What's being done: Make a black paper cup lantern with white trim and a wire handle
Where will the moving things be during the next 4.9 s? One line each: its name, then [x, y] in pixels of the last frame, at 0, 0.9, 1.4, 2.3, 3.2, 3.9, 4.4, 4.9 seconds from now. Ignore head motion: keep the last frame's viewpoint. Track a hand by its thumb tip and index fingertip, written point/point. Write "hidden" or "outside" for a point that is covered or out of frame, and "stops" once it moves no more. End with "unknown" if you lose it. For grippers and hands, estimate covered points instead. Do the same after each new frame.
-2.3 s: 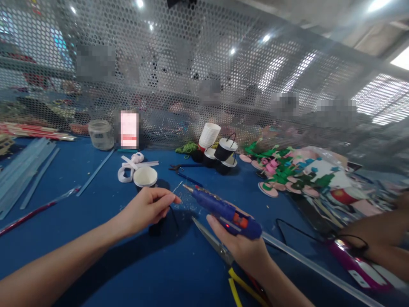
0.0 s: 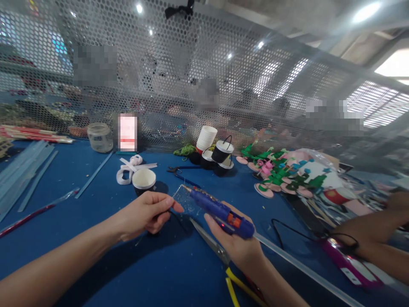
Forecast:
blue hot glue gun: [219, 212] [219, 217] [217, 217] [223, 195] [213, 201] [217, 201] [220, 200] [220, 200]
thin silver wire: [173, 197] [173, 198] [173, 197] [173, 196] [168, 189] [189, 201] [189, 201] [185, 203]
left hand: [179, 198]/[181, 212] [180, 199]/[181, 213] [181, 198]/[180, 213] [178, 198]/[180, 213] [176, 192]/[179, 201] [191, 220]/[184, 227] [178, 207]/[173, 212] [170, 211]/[171, 210]
right hand: [206, 216]/[211, 224] [208, 218]/[214, 231] [205, 221]/[211, 230] [210, 206]/[210, 214] [205, 198]/[203, 203] [205, 182]/[203, 187] [189, 200]/[185, 202] [185, 202]/[187, 203]

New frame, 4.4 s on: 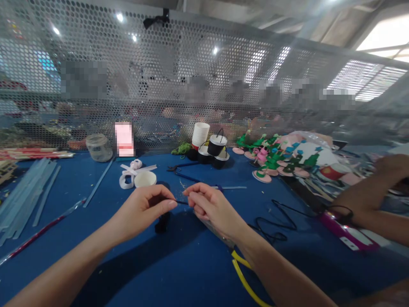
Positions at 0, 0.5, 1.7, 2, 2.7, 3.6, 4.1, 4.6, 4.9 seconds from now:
thin silver wire: [187, 194] [184, 196] [181, 200] [180, 201] [180, 201] [180, 202] [182, 201] [181, 203] [179, 214]
left hand: [177, 200]/[174, 206] [171, 204]/[172, 204] [168, 194]/[169, 196] [167, 195]/[170, 196] [170, 195]/[171, 196] [168, 194]/[168, 194] [168, 193]/[167, 196] [169, 198]/[170, 204] [170, 198]/[169, 204]
right hand: [187, 193]/[184, 196] [184, 196]/[186, 196] [180, 202]/[180, 201] [178, 204]/[180, 202] [178, 204]/[182, 207] [181, 204]/[183, 210] [182, 203]/[185, 209] [184, 205]/[184, 213] [182, 215]/[182, 224]

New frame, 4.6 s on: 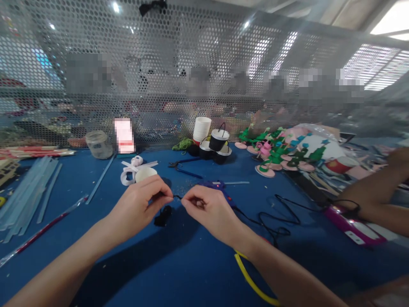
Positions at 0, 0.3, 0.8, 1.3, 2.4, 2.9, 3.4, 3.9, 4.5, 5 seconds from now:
thin silver wire: [181, 199] [179, 211] [184, 197] [183, 205] [182, 207] [185, 197] [182, 214] [186, 195] [186, 197] [184, 212]
left hand: [170, 194]/[170, 200] [170, 194]/[170, 201] [171, 197]/[172, 202] [170, 197]/[171, 203] [173, 199]/[174, 205] [175, 197]/[173, 202] [175, 203]/[174, 208] [177, 201]/[179, 206] [179, 202]/[178, 208] [176, 202]/[175, 208]
right hand: [185, 201]/[184, 209] [182, 211]/[183, 220] [187, 200]/[186, 207] [185, 208]/[187, 214] [187, 209]/[186, 217] [186, 200]/[189, 206] [187, 214]/[187, 223] [189, 199]/[190, 206] [188, 201]/[191, 206] [187, 213]/[190, 220]

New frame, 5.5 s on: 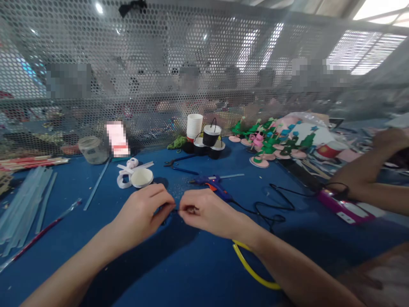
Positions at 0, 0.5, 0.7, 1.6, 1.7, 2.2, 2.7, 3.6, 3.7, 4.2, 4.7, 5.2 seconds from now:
thin silver wire: [178, 210] [181, 197] [178, 214] [179, 200] [180, 197] [180, 203] [180, 214] [182, 195] [181, 202] [181, 195] [180, 209] [182, 196]
black yarn bundle: [164, 221] [165, 223] [166, 221] [166, 221] [166, 221] [170, 224] [172, 228] [172, 228] [173, 229] [169, 228] [177, 245] [173, 241]
right hand: [185, 211]/[185, 220] [185, 199]/[187, 207] [184, 214]/[186, 222] [182, 202]/[184, 209] [184, 199]/[185, 205] [182, 205]/[185, 211] [184, 213]/[187, 218] [186, 197]/[187, 203] [187, 204]/[188, 213] [183, 196]/[185, 201] [185, 210]/[184, 219] [187, 198]/[185, 205]

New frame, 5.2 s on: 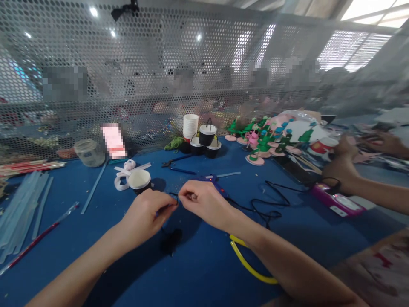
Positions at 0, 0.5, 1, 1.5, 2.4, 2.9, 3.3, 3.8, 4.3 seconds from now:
thin silver wire: [178, 196] [178, 197] [173, 213] [178, 195] [178, 191] [172, 206] [179, 192] [172, 213] [179, 192]
black yarn bundle: [171, 240] [168, 243] [176, 243] [174, 242] [180, 237] [166, 239] [167, 236] [151, 228] [153, 230]
left hand: [174, 205]/[175, 210] [173, 202]/[171, 210] [169, 199]/[170, 206] [174, 203]/[174, 209] [174, 203]/[175, 209] [165, 195]/[165, 201] [174, 202]/[172, 213] [168, 198]/[169, 205] [170, 196]/[175, 193]
right hand: [184, 198]/[182, 205] [180, 198]/[181, 203] [179, 212]/[179, 220] [183, 195]/[180, 202] [182, 192]/[180, 197] [177, 206]/[176, 213] [182, 193]/[180, 198] [175, 211]/[174, 218] [178, 193]/[178, 194]

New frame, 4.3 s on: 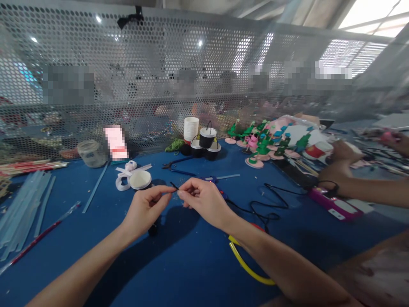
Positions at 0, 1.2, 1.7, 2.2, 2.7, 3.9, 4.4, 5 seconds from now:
thin silver wire: [180, 192] [178, 202] [184, 215] [172, 219] [169, 246] [165, 244] [166, 232] [161, 228]
black yarn bundle: [153, 229] [156, 231] [155, 232] [155, 234] [154, 238] [154, 237] [155, 236] [151, 237]
left hand: [171, 196]/[176, 193] [175, 191]/[171, 196] [173, 192]/[170, 197] [173, 196]/[168, 200] [179, 213]/[172, 214] [176, 214]/[173, 216] [172, 213]/[172, 215] [169, 208]/[167, 210]
right hand: [179, 192]/[179, 194] [174, 200]/[174, 199] [173, 200]/[173, 198] [174, 193]/[173, 190] [177, 196]/[172, 201] [173, 199]/[177, 207] [178, 187]/[188, 195] [175, 199]/[183, 197]

